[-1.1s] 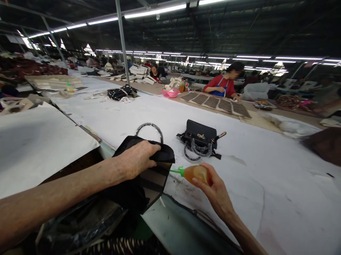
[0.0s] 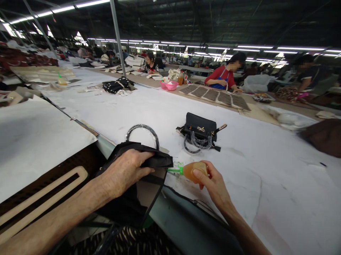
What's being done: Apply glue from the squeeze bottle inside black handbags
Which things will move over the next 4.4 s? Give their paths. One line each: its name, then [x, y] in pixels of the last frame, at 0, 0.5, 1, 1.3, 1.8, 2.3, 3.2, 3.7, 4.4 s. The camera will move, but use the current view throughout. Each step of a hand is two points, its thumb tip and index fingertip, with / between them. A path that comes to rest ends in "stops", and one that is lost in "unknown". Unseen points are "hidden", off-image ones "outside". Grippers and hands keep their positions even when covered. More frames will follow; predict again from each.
glue squeeze bottle with green nozzle: [194, 171] [193, 177] [193, 172] [193, 178] [193, 182] [193, 178] [195, 184] [193, 192] [191, 208]
open black handbag with tan interior: [136, 184] [135, 187] [135, 188] [133, 190] [132, 194] [132, 195] [131, 196] stops
left hand: [153, 168]/[156, 160] [152, 171]/[155, 165] [151, 173]/[155, 165] [150, 175]/[154, 168] [150, 178]/[154, 173] [149, 179]/[153, 175] [148, 181]/[152, 172] stops
right hand: [196, 169]/[197, 165] [195, 174]/[195, 173] [194, 170]/[196, 166] [197, 174]/[197, 173] [194, 178]/[195, 177] [194, 174]/[195, 172] [197, 177]/[196, 178] [195, 185]/[193, 186] [194, 198]/[190, 199]

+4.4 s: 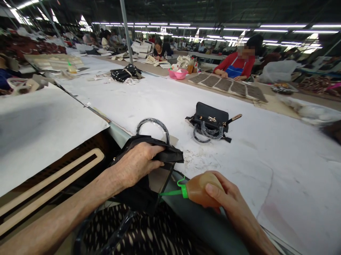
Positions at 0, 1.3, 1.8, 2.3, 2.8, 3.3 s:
glue squeeze bottle with green nozzle: [202, 190] [206, 200] [205, 207] [205, 193] [207, 199] [207, 210]
right hand: [206, 181]/[201, 182] [212, 190]/[203, 189] [211, 198]/[204, 193] [209, 187]/[209, 178] [209, 193]/[211, 182] [211, 203]/[207, 192]

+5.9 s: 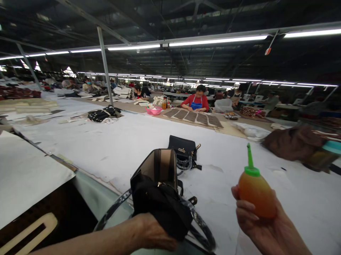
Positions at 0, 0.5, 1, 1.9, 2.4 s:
glue squeeze bottle with green nozzle: [256, 191] [181, 141] [185, 145] [193, 148] [191, 152]
open black handbag with tan interior: [158, 195] [155, 198] [153, 200] [165, 192] [155, 192]
right hand: [256, 194]/[239, 183] [191, 137]/[178, 139] [194, 142]/[181, 143] [201, 139]/[187, 144] [198, 144]/[187, 147]

